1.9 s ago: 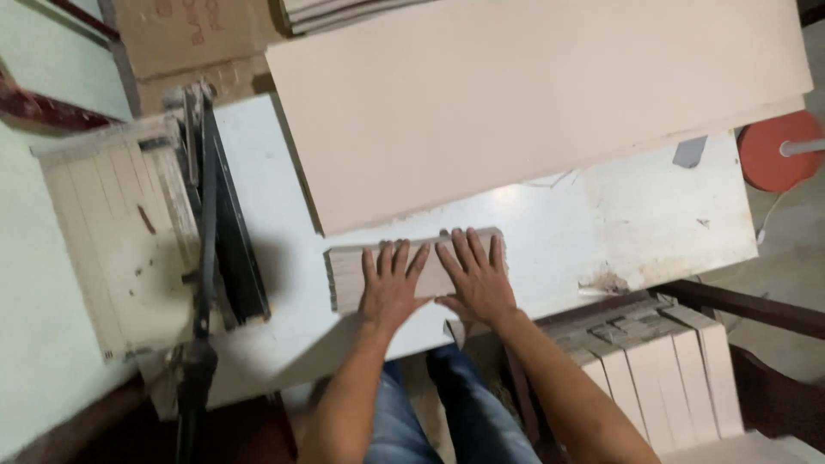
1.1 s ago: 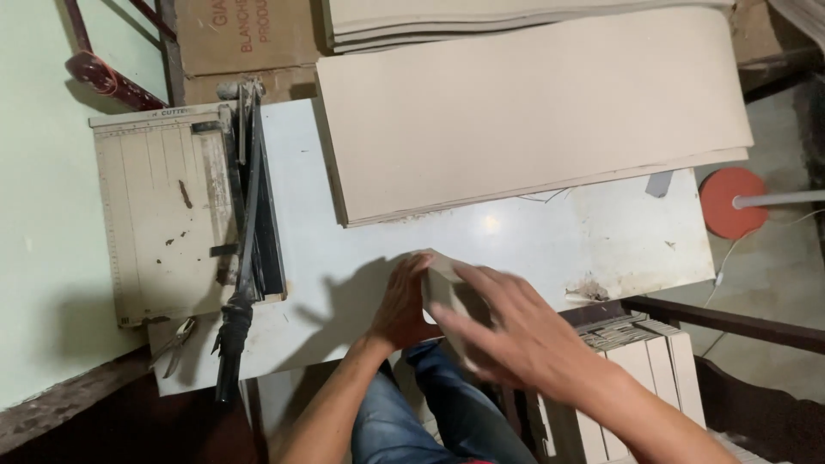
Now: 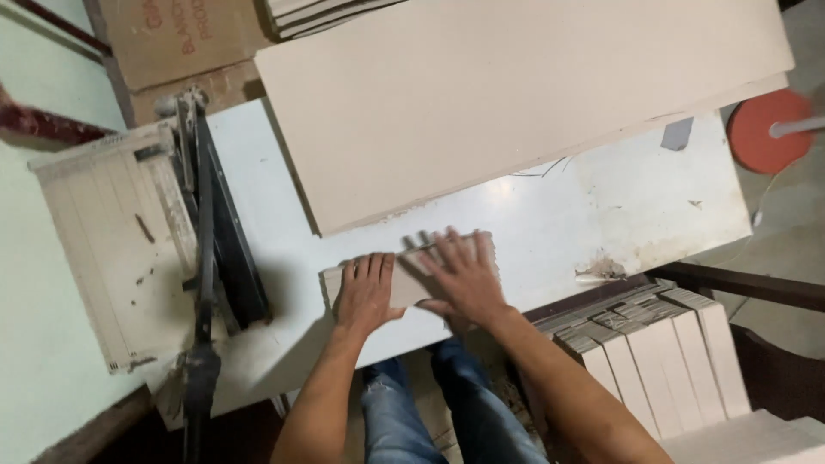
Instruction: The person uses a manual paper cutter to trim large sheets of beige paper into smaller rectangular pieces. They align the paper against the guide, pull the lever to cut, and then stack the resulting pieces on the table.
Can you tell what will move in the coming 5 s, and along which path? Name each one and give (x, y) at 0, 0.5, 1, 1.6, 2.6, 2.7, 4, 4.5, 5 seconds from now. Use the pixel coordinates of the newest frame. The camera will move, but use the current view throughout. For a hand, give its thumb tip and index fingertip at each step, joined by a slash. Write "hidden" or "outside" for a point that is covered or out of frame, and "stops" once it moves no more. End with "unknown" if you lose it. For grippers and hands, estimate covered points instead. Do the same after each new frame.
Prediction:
bundle of beige paper strips: (410, 275) (411, 276) (428, 313) (551, 417) (479, 384) (476, 392) (554, 444) (675, 433) (695, 438)
left hand: (403, 304)/(389, 255) (402, 303)/(389, 253) (413, 341)/(426, 285) outside outside/(494, 417) outside/(497, 421) outside outside/(706, 435) outside/(726, 433)
right hand: (420, 306)/(414, 250) (417, 305)/(416, 247) (447, 346)/(455, 288) outside outside outside outside outside outside

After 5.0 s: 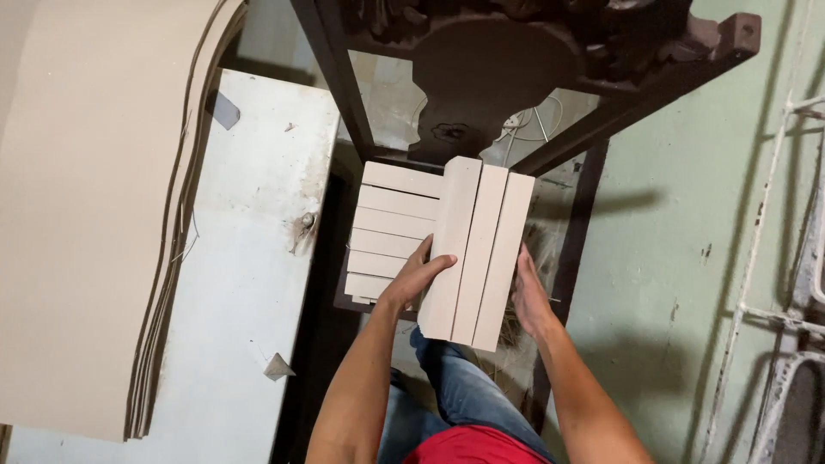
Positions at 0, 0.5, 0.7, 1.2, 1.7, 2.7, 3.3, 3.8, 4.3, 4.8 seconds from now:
left hand: (458, 262)/(430, 238) (467, 257)/(440, 235) (468, 231)/(441, 217) (471, 224)/(448, 212) (456, 283)/(428, 261) (322, 463)/(314, 438) outside (119, 448)/(125, 451) (130, 420)/(145, 417) (103, 423)/(101, 431)
right hand: (522, 245)/(520, 236) (515, 248)/(521, 248) (518, 236)/(519, 238) (519, 220)/(500, 232) (526, 244)/(509, 243) (428, 366)/(430, 349) (306, 423)/(317, 395) (98, 455)/(141, 409) outside/(60, 405) (36, 414)/(89, 387)

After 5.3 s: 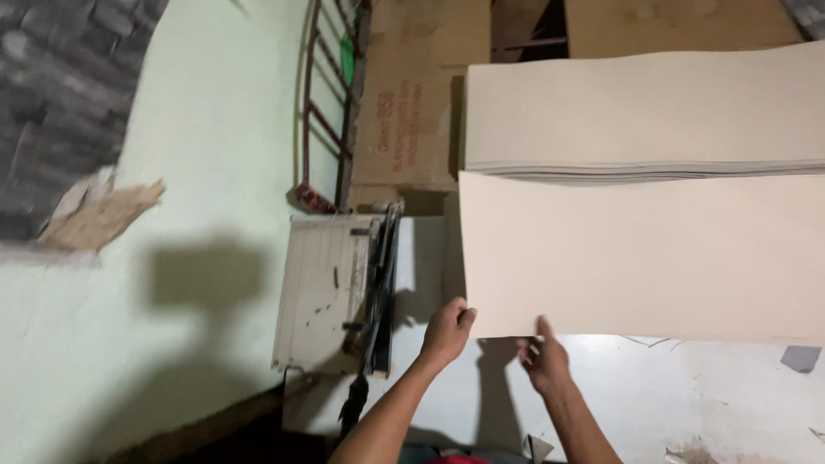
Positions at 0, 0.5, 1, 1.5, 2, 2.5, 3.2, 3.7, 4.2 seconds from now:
large beige paper sheet: (657, 258) (636, 302) (585, 336) (549, 317) (527, 300) (511, 294) (525, 297) (536, 304) (536, 304)
black paper cutter lever: (374, 322) (374, 322) (374, 322) (374, 322) (374, 322) (374, 322) (374, 322) (392, 323) (397, 344)
narrow beige paper strip: hidden hidden hidden hidden hidden hidden hidden (378, 292) (391, 301)
left hand: (473, 313)/(464, 326) (328, 379)/(333, 371) (319, 417)/(322, 401) (338, 373)/(339, 349) (371, 338)/(374, 293) (369, 337)/(372, 293) (371, 342)/(373, 294) (361, 337)/(375, 291) (371, 357)/(386, 351)
right hand: (540, 319)/(534, 329) (524, 370)/(524, 389) (454, 391)/(455, 399) (427, 361)/(423, 375) (429, 354)/(426, 361) (388, 344)/(386, 357) (435, 353)/(434, 369) (365, 420)/(386, 383) (366, 374)/(376, 364)

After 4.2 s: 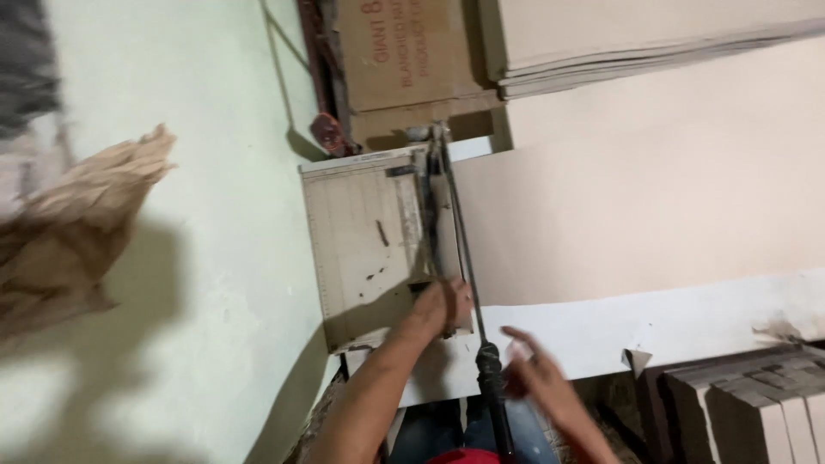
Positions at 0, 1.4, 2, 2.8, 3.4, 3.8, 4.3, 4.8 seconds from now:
large beige paper sheet: (657, 217) (657, 217) (657, 217) (656, 222) (667, 223) (667, 223) (660, 234) (640, 219)
black paper cutter lever: (474, 294) (464, 278) (471, 291) (471, 291) (466, 279) (477, 299) (475, 290) (475, 290)
narrow beige paper strip: (451, 247) (365, 246) stops
narrow beige paper strip: hidden (445, 240) (445, 246) (370, 243) stops
narrow beige paper strip: hidden hidden hidden hidden (451, 236) (451, 255) (358, 256) (359, 251)
left hand: (449, 315)/(462, 304) (451, 298)/(442, 240) (458, 319)/(456, 320) (463, 306)/(446, 249) (452, 306)/(444, 245) (462, 308)/(456, 300) (387, 317)/(396, 310) (459, 299)/(440, 252)
right hand: (513, 346)/(503, 328) (470, 384)/(486, 340) (541, 317)/(545, 321) (543, 295)/(539, 310) (483, 380)/(487, 336) (507, 363)/(501, 335) (575, 304)/(579, 319) (528, 298)/(524, 316)

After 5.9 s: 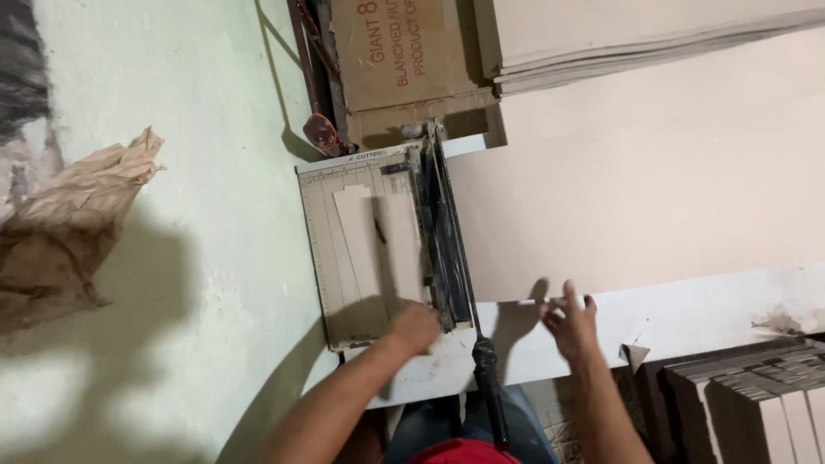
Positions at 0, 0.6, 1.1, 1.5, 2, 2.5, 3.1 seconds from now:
large beige paper sheet: (651, 213) (632, 217) (649, 219) (649, 219) (649, 219) (649, 219) (636, 225)
black paper cutter lever: (469, 287) (469, 287) (464, 274) (463, 267) (463, 266) (468, 287) (468, 287)
narrow beige paper strip: (405, 251) (349, 255) stops
narrow beige paper strip: hidden hidden hidden (445, 236) (445, 236) (446, 257) (351, 255)
left hand: (433, 331)/(430, 335) (459, 298)/(445, 241) (449, 300)/(441, 240) (444, 297)/(442, 239) (449, 301)/(441, 241) (457, 314)/(457, 323) (440, 292)/(435, 251)
right hand: (566, 285)/(584, 299) (534, 297)/(526, 310) (470, 380)/(484, 333) (471, 372)/(485, 334) (476, 369)/(483, 331) (519, 331)/(522, 327) (541, 302)/(527, 315)

